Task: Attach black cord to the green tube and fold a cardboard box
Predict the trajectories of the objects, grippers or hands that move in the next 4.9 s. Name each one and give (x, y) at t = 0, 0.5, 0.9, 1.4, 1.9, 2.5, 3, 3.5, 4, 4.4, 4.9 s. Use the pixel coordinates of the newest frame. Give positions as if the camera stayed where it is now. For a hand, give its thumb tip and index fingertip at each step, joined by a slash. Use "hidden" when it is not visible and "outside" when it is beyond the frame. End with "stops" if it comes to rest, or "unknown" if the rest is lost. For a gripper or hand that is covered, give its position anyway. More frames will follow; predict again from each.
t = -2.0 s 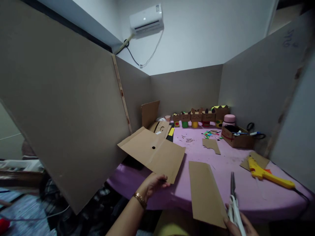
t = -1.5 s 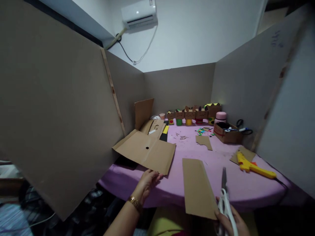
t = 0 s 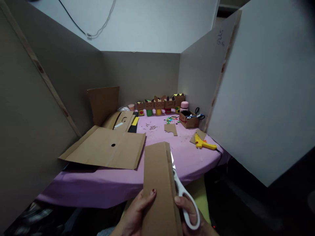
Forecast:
rectangular cardboard piece: (160, 186) (154, 182) (151, 180) (150, 180) (145, 189) (147, 201) (142, 204) (143, 202) (145, 193) (143, 187) (152, 170)
white-handled scissors: (180, 186) (173, 155) (171, 155) stops
left hand: (157, 189)/(162, 183) (154, 187)/(157, 183) (154, 190)/(154, 187) (152, 186)/(150, 179) (141, 167)/(134, 177) (151, 176)/(155, 172) (159, 178)/(159, 173) (140, 168)/(142, 163) (133, 159)/(136, 156) (134, 148)/(134, 147) (158, 180)/(160, 175)
right hand: (176, 197)/(165, 192) (173, 161)/(173, 156) (169, 162)/(165, 155) (159, 177)/(154, 174) (155, 188)/(151, 187) (157, 189)/(161, 196) (160, 192)/(167, 201) (167, 188)/(175, 200) (169, 181)/(179, 193) (170, 184)/(176, 199) (172, 178)/(169, 186)

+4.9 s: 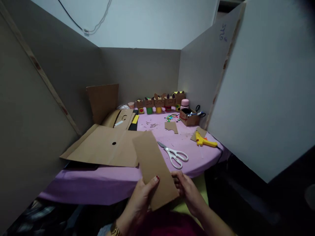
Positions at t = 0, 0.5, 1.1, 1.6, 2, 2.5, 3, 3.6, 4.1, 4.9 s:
rectangular cardboard piece: (154, 167) (157, 173) (153, 169) (143, 168) (132, 161) (127, 157) (131, 161) (131, 161) (132, 161) (133, 162)
white-handled scissors: (172, 154) (172, 154) (171, 153) (175, 151) (186, 190) (174, 203) (171, 200) stops
left hand: (160, 177)/(162, 172) (160, 185)/(161, 178) (156, 181)/(155, 173) (147, 179)/(144, 174) (139, 174)/(137, 167) (136, 171)/(135, 165) (141, 173)/(137, 163) (141, 173)/(137, 163) (141, 173)/(137, 163) (142, 174)/(138, 168)
right hand: (174, 175)/(171, 183) (173, 178)/(174, 183) (175, 160)/(175, 161) (179, 158)/(178, 152) (190, 218)/(177, 189) (184, 231)/(167, 203) (180, 225)/(165, 198) (178, 225)/(165, 197) (179, 226)/(164, 199) (175, 229)/(164, 205)

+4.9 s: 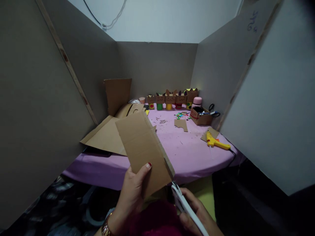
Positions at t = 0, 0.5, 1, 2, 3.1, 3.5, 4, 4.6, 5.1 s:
rectangular cardboard piece: (144, 153) (146, 153) (148, 157) (154, 165) (157, 173) (155, 173) (161, 173) (159, 174) (160, 177)
white-handled scissors: (178, 193) (177, 193) (178, 192) (182, 191) (183, 194) (180, 188) (183, 184) (182, 185) (180, 186)
left hand: (152, 164)/(148, 159) (154, 165)/(151, 157) (155, 167)/(153, 161) (162, 172)/(161, 169) (156, 166)/(157, 163) (155, 166)/(154, 162) (160, 169)/(160, 166) (156, 163)/(156, 156) (155, 163)/(157, 159)
right hand: (183, 221)/(172, 197) (179, 217)/(171, 196) (178, 216)/(169, 195) (180, 209)/(167, 192) (168, 216)/(172, 198) (176, 210)/(183, 196) (177, 209)/(172, 181) (180, 209)/(170, 179) (177, 210)/(168, 183)

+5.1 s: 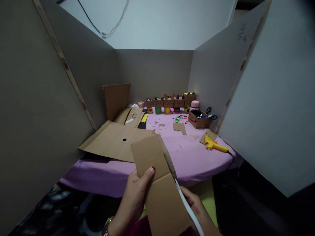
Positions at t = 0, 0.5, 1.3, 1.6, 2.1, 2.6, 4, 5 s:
rectangular cardboard piece: (160, 182) (164, 184) (165, 182) (169, 183) (169, 183) (172, 177) (150, 173) (155, 181)
white-handled scissors: (180, 190) (181, 184) (182, 181) (183, 174) (184, 174) (182, 161) (184, 147) (187, 150)
left hand: (155, 168)/(157, 164) (160, 168)/(162, 163) (159, 160)/(161, 158) (163, 161)/(165, 158) (163, 160)/(164, 159) (165, 150)/(166, 149) (148, 153)/(150, 154) (146, 157)/(150, 156)
right hand: (177, 215)/(168, 188) (175, 198)/(169, 179) (174, 198)/(169, 178) (176, 187)/(171, 169) (177, 191)/(171, 175) (174, 169)/(170, 158) (189, 153)/(189, 149) (176, 171)/(175, 176)

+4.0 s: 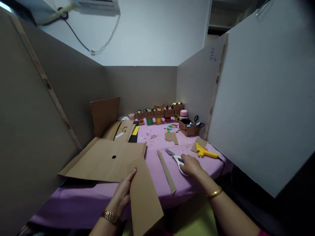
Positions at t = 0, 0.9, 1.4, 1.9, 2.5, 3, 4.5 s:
rectangular cardboard piece: (143, 195) (148, 203) (143, 200) (150, 203) (153, 201) (159, 180) (139, 201)
narrow cardboard strip: (166, 171) (160, 170) hidden hidden hidden hidden hidden
left hand: (140, 171)/(142, 172) (138, 176)/(142, 175) (135, 176)/(137, 174) (143, 174)/(144, 171) (154, 186)/(159, 183) (132, 184)/(133, 181) (156, 204)/(156, 205)
right hand: (182, 165)/(182, 160) (170, 188)/(169, 195) unknown

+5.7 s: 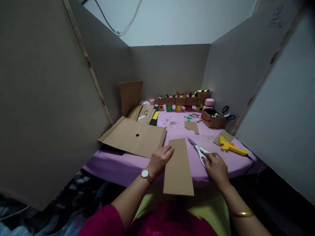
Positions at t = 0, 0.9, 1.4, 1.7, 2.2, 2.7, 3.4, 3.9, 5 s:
rectangular cardboard piece: (178, 165) (176, 168) (175, 168) (177, 170) (166, 155) (168, 162) (182, 169) (184, 170) (162, 172)
white-handled scissors: (200, 151) (213, 155) (198, 164) (196, 164) (217, 163) (205, 148) stops
left hand: (171, 154)/(175, 150) (171, 156)/(176, 150) (169, 155)/(175, 149) (170, 159)/(176, 151) (165, 162)/(169, 169) (165, 166)/(165, 165) (178, 173)/(173, 168) (181, 177)/(182, 178) (164, 163)/(162, 161)
right hand: (205, 158)/(204, 155) (209, 157)/(208, 151) (190, 166)/(194, 158) (187, 169)/(191, 158) (205, 166)/(210, 157) (205, 159)/(206, 148) (197, 173)/(192, 174) (199, 179)/(197, 179) (203, 165)/(196, 166)

